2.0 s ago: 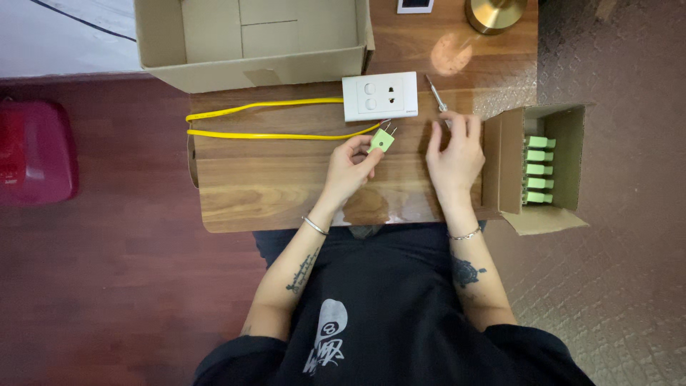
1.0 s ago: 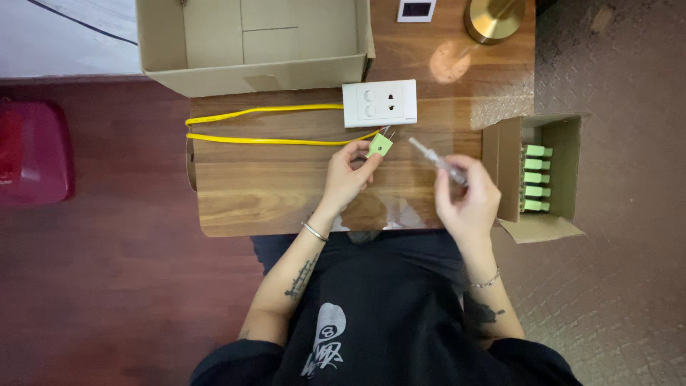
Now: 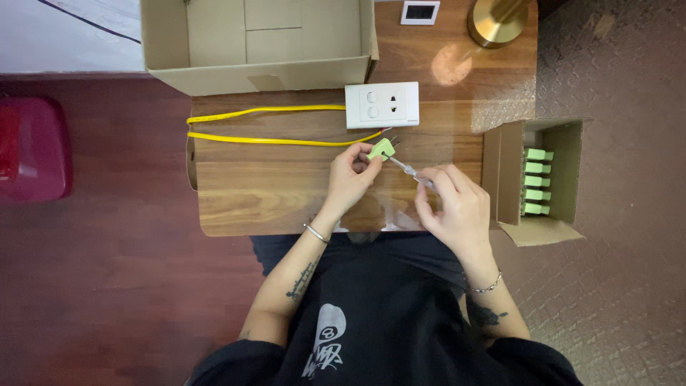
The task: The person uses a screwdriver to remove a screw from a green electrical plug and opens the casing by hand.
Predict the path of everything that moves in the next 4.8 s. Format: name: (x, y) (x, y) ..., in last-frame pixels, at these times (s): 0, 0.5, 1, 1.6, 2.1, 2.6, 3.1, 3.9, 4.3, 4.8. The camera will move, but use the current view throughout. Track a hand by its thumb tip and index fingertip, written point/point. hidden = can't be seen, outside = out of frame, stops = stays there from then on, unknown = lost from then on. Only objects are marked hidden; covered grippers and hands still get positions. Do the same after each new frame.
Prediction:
right hand: (425, 186)/(419, 178) (420, 180)/(418, 161) (415, 177)/(417, 162) (416, 178)/(420, 158) (412, 175)/(420, 153) (414, 175)/(418, 157) (416, 171)/(427, 148) (415, 168)/(425, 155) (418, 176)/(427, 165) (418, 170)/(423, 164)

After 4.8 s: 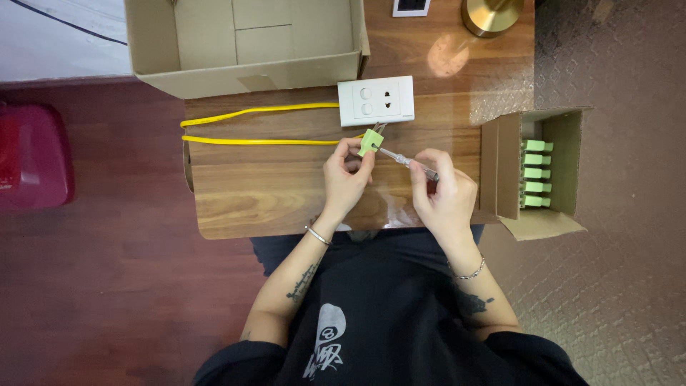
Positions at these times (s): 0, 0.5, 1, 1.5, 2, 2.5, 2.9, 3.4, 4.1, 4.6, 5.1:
right hand: (414, 167)/(419, 160) (413, 168)/(417, 165) (414, 171)/(422, 158) (408, 167)/(416, 163) (413, 170)/(418, 161) (404, 171)/(417, 174) (412, 173)/(418, 166) (413, 173)/(418, 168) (406, 166)/(416, 171) (409, 173)/(413, 165) (404, 170)/(411, 166)

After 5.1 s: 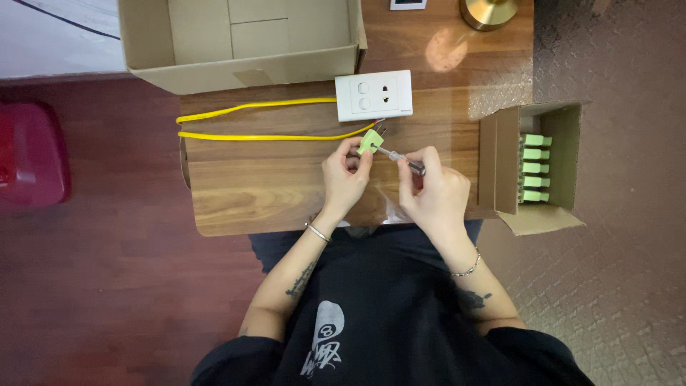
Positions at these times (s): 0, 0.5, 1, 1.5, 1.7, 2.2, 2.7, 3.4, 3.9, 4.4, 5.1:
clear-handled screwdriver: (400, 159) (407, 157) (437, 141) (429, 117) stops
green two-pin plug: (371, 142) (373, 140) (375, 139) (373, 141) (372, 142) (435, 147) hidden hidden hidden hidden hidden
green two-pin plug body: hidden hidden hidden outside outside outside outside outside hidden hidden (294, 5)
left hand: (366, 152)/(367, 141) (368, 151)/(368, 140) (372, 148)/(371, 140) (372, 149)/(370, 142) (372, 151)/(370, 140) (436, 152)/(434, 140) (557, 130)/(557, 139) (539, 139)/(541, 147) unknown
right hand: (402, 165)/(408, 161) (411, 163)/(419, 160) (442, 150)/(450, 147) (430, 130)/(442, 128) (428, 131)/(439, 126) (434, 124)/(442, 117) (442, 129)/(446, 123) (444, 126)/(447, 121) (450, 128)/(449, 124) stops

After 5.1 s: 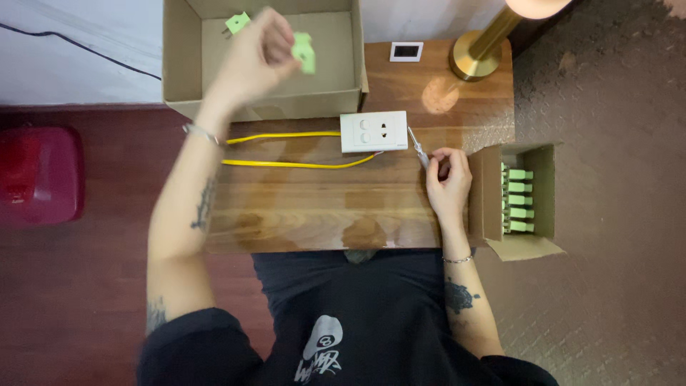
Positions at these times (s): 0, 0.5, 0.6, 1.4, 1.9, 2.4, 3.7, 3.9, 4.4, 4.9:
clear-handled screwdriver: (420, 152) (420, 152) (420, 150) (432, 155) (406, 163) (398, 160) (388, 166) (386, 163) (387, 170) (392, 169)
green two-pin plug body: (303, 53) (379, 176) (380, 174) (381, 172) (379, 172) (378, 172) stops
green plug cover: (303, 53) (378, 176) (380, 174) (381, 173) (380, 173) (380, 174) (377, 174) stops
left hand: (295, 66)/(290, 45) (384, 184)/(384, 167) stops
right hand: (437, 160)/(434, 157) (430, 162)/(432, 157) (429, 162)/(432, 157) (432, 160)/(443, 161) (399, 160)/(413, 156) (387, 158)/(404, 155) (378, 170)/(384, 161) (388, 164)/(378, 158) (376, 175)/(383, 164) (379, 175)/(390, 158)

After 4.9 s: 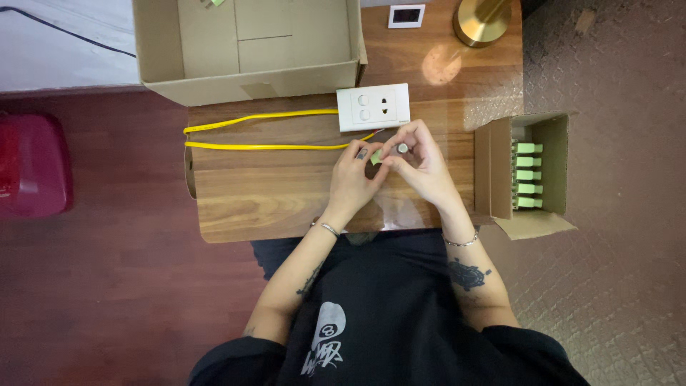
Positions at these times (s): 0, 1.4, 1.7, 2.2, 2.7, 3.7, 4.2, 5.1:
clear-handled screwdriver: (397, 150) (393, 141) (392, 142) (419, 140) (439, 120) (432, 120) stops
metal plug prong: hidden hidden hidden (396, 145) (396, 144) (396, 144) (396, 148) (396, 165)
left hand: (387, 164)/(383, 149) (387, 166)/(383, 148) (389, 164)/(383, 147) (388, 165)/(382, 149) (389, 164)/(382, 148) (385, 164)/(382, 145) (383, 168)/(382, 149) (378, 182)/(378, 162)
right hand: (383, 157)/(395, 138) (391, 147)/(383, 128) (392, 145)/(386, 134) (421, 141)/(424, 130) (442, 134)/(450, 131) (416, 152)/(415, 146) (409, 153)/(406, 142) (385, 178)/(387, 161)

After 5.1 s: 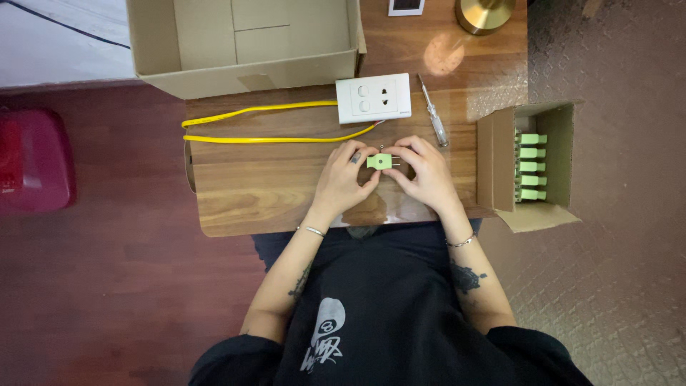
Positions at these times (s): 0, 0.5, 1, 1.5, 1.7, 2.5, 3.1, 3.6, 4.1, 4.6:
green plug cover: (379, 161) (384, 159) (394, 139) (390, 144) (390, 144) (401, 138) stops
right hand: (384, 171)/(386, 152) (386, 167)/(388, 148) (402, 146)/(401, 131) (401, 150)/(393, 141) (402, 150)/(392, 142) (409, 148)/(403, 142) (399, 157)/(397, 155) (400, 156)/(399, 157) (407, 153)/(408, 152) (396, 168)/(396, 164)

